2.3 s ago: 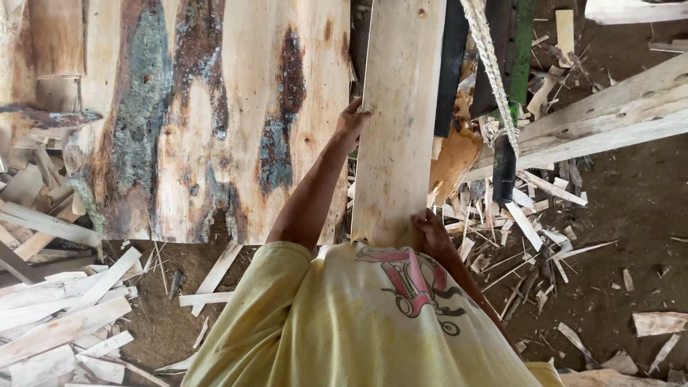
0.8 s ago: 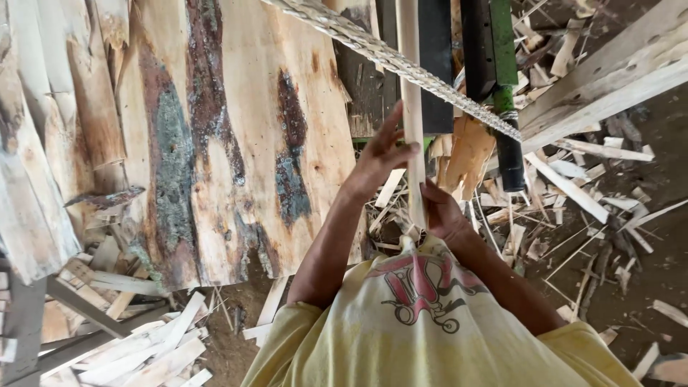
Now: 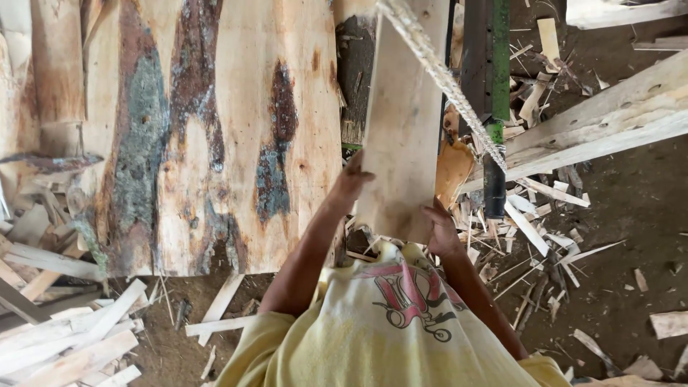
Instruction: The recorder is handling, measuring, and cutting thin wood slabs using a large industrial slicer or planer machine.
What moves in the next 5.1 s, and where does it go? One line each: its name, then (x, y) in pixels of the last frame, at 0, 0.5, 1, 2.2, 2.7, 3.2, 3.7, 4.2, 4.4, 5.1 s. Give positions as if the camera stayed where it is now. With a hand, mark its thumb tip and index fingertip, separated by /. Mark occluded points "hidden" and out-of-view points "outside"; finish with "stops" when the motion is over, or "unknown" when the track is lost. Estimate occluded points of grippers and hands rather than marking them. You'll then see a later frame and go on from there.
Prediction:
pale wood slab, trimmed to a strip: (403, 124) (394, 118) (392, 121) (384, 123) (392, 141) (410, 118) (409, 109) (406, 99) stops
green cutter blade lever with black handle: (498, 91) (498, 91) (498, 91) (498, 91) (498, 91) (498, 91) (498, 91) (453, 105) (450, 107) (447, 107)
braided pale rope: (441, 75) (441, 75) (441, 75) (441, 75) (441, 75) (441, 75) (441, 75) (283, 106) (283, 120) (272, 127)
left hand: (373, 178)/(365, 148) (352, 184)/(349, 172) (359, 141)/(356, 137) (352, 109)/(357, 117) (361, 154)/(358, 149) (378, 169)/(369, 139) (386, 153)/(380, 128) (388, 133)/(383, 104) (390, 126)/(386, 98) (389, 121)/(386, 94)
right hand: (421, 206)/(413, 191) (408, 209)/(403, 195) (413, 219)/(410, 201) (410, 248)/(411, 228) (407, 246)/(413, 226) (423, 223)/(428, 212) (467, 174)/(467, 162) (432, 186)/(448, 156) stops

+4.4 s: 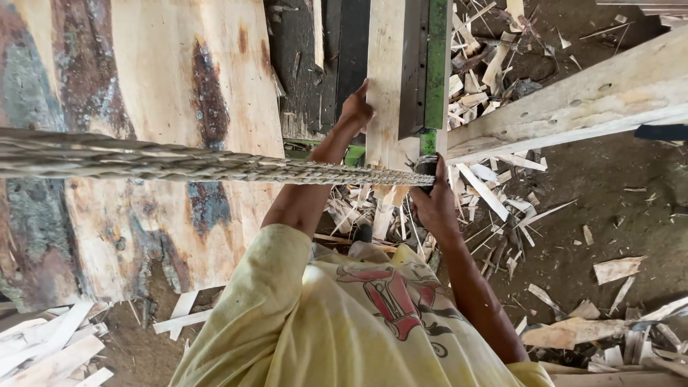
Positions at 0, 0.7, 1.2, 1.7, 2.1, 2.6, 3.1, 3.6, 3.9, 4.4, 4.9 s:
pale wood slab, trimmed to a strip: (387, 77) (387, 70) (392, 67) (370, 74) (371, 67) (305, 49) (230, 53) (213, 70) (165, 88) (67, 128) (107, 126)
green cutter blade lever with black handle: (434, 95) (433, 89) (428, 92) (419, 98) (425, 90) (426, 90) (407, 64) (402, 100) (423, 87) (401, 80) (401, 80)
braided pale rope: (231, 166) (233, 152) (228, 189) (231, 178) (220, 146) (234, 148) (234, 170) (215, 170) (244, 152) (239, 83) (239, 83)
left hand: (372, 112)/(365, 78) (371, 104)/(366, 72) (375, 96)/(377, 64) (363, 95)/(365, 85) (370, 91)/(370, 82) (331, 62)/(321, 59) (338, 76)/(334, 87) (322, 75)/(318, 77) (229, 98)/(212, 98) (253, 188)/(220, 182) (283, 203)/(268, 193)
right hand: (413, 188)/(435, 152) (414, 183)/(437, 148) (403, 186)/(430, 160) (405, 188)/(427, 153) (405, 189)/(427, 151) (406, 183)/(427, 145) (410, 167)/(429, 137) (390, 182)/(412, 157) (408, 177)/(415, 157) (414, 129)/(422, 126) (393, 100)/(397, 98)

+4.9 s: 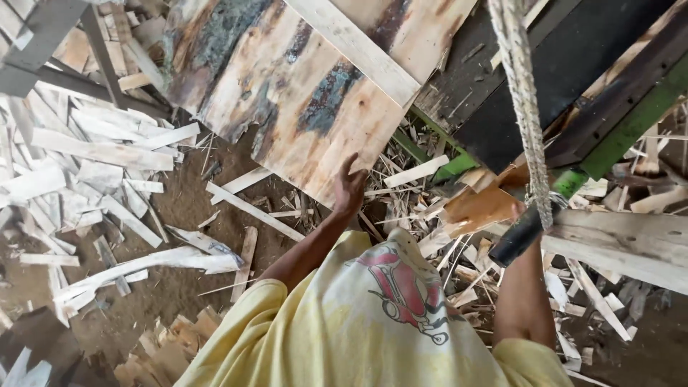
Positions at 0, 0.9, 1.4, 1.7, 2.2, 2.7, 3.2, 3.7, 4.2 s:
pale yellowish wood slab, trimmed to a strip: hidden outside (510, 86) (500, 94) (514, 115) (532, 108) (541, 103) (548, 84) (533, 99)
green cutter blade lever with black handle: (618, 129) (618, 129) (618, 129) (625, 155) (615, 156) (606, 149) (594, 148) (616, 149) (591, 150)
braided pale rope: (523, 102) (523, 102) (523, 102) (410, 53) (394, 43) (369, 82) (334, 104) (332, 74) (355, 90)
left hand: (363, 172)/(355, 156) (570, 135)/(585, 112) (468, 118)/(472, 115) (448, 124)/(453, 122) (450, 156)/(446, 142) (466, 146)/(481, 119) (484, 147)/(501, 118) (478, 143)/(489, 117) (479, 140)/(492, 113)
right hand: (517, 159)/(522, 159) (679, 228)/(687, 220) (580, 210)/(593, 199) (516, 235)/(544, 218) (491, 237)/(535, 215) (482, 233)/(530, 211) (463, 224)/(508, 212) (458, 216)/(511, 211) (465, 220)/(511, 207)

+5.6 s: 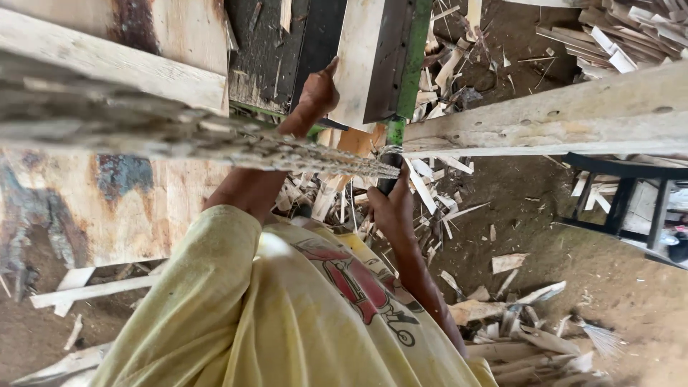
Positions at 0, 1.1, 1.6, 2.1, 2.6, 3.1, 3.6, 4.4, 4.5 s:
pale yellowish wood slab, trimmed to a strip: (357, 59) (360, 85) (357, 68) (317, 23) outside outside stops
narrow pale wood strip: hidden hidden hidden (460, 74) (467, 59) outside outside (231, 50) outside
green cutter blade lever with black handle: (407, 86) (427, 74) (427, 74) (427, 74) (427, 74) (427, 74) (427, 74) (434, 54) (428, 63)
braided pale rope: (215, 138) (266, 93) (266, 93) (266, 93) (266, 93) (266, 93) (266, 93) (182, 17) (193, 60)
left hand: (326, 88)/(334, 57) (321, 117)/(316, 90) (316, 132)/(309, 126) (293, 132)/(296, 122) (259, 69)/(243, 48) outside (241, 98)/(218, 70) (241, 82)/(233, 61) (215, 66)/(221, 37)
right hand: (368, 189)/(393, 157) (372, 155)/(361, 147) (360, 138)/(350, 136) (376, 164)/(360, 161) (392, 157)/(394, 149) (422, 55)/(422, 60) (443, 122)/(427, 117) (391, 163)/(405, 129) (387, 163)/(400, 133)

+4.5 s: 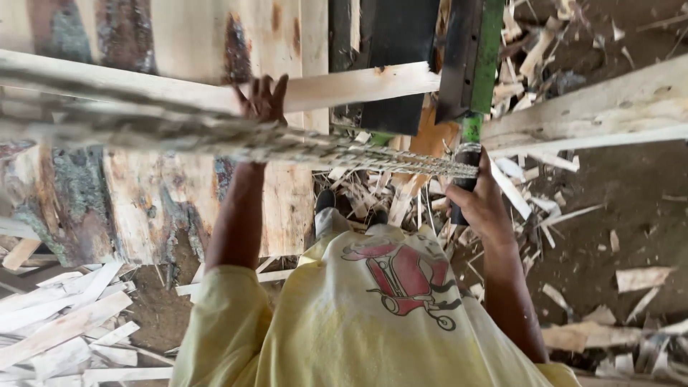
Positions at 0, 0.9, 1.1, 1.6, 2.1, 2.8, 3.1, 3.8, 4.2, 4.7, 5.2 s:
pale yellowish wood slab, trimmed to a strip: (314, 54) (314, 54) (314, 54) (314, 54) (314, 54) (307, 48) (288, 62) (277, 63) (253, 50) (220, 2) (235, 4)
narrow pale wood strip: (247, 97) (275, 34) (267, 25) (205, 24) (200, 31) (200, 31) (200, 31) (203, 61) (189, 58) outside outside
green cutter blade lever with black handle: (483, 86) (450, 126) (455, 119) (459, 107) (460, 87) (475, 83) (468, 88) (461, 92) (437, 83) (428, 83) (428, 93)
braided pale rope: (253, 140) (218, 224) (247, 245) (286, 247) (262, 241) (222, 202) (218, 214) (227, 228) (253, 219) (268, 220) (247, 216)
left hand: (281, 109)/(285, 82) (290, 66)/(315, 34) (280, 62)/(306, 29) (251, 63)/(238, 22) (328, 120)/(306, 112) (308, 119)/(306, 107) (257, 145)/(256, 144) (294, 128)/(286, 77) (273, 96)/(291, 74) (279, 54)/(294, 43) (283, 54)/(300, 38)
right hand: (447, 188)/(460, 155) (421, 203)/(450, 181) (426, 203)/(451, 179) (435, 195)/(451, 175) (440, 196)/(453, 175) (440, 199)/(457, 178) (444, 203)/(458, 180) (436, 190)/(464, 170) (426, 185)/(446, 169) (429, 194)/(444, 173) (416, 193)/(430, 178)

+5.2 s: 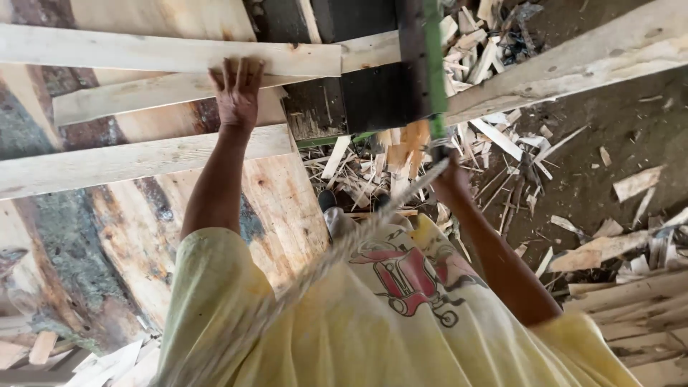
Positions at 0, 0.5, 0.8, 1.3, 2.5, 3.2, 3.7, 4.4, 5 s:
pale yellowish wood slab, trimmed to a strip: (226, 83) (199, 104) (237, 190) (223, 195) (264, 219) (246, 197) (124, 169) (132, 254) (99, 327)
narrow pale wood strip: (172, 54) (197, 82) (215, 181) (225, 200) (263, 234) (245, 217) (128, 174) (123, 269) (84, 353)
green cutter blade lever with black handle: (434, 81) (461, 78) (424, 108) (424, 108) (424, 108) (424, 108) (424, 108) hidden hidden
braided pale rope: (306, 279) (330, 291) (387, 141) (387, 141) (387, 141) (387, 141) hidden hidden hidden
left hand: (249, 81)/(260, 59) (248, 112)/(262, 94) (257, 181)/(265, 171) (315, 209)/(310, 205) (348, 224)/(344, 213) (357, 220)/(360, 211) (251, 220)/(243, 206) (172, 225)/(192, 200) (166, 274)/(167, 263)
right hand: (434, 170)/(442, 150) (448, 159)/(460, 139) (427, 168)/(420, 156) (320, 188)/(314, 165) (304, 209)/(300, 166) (346, 203)/(348, 177) (242, 125)/(232, 100) (285, 215)/(285, 193) (273, 255)/(268, 236)

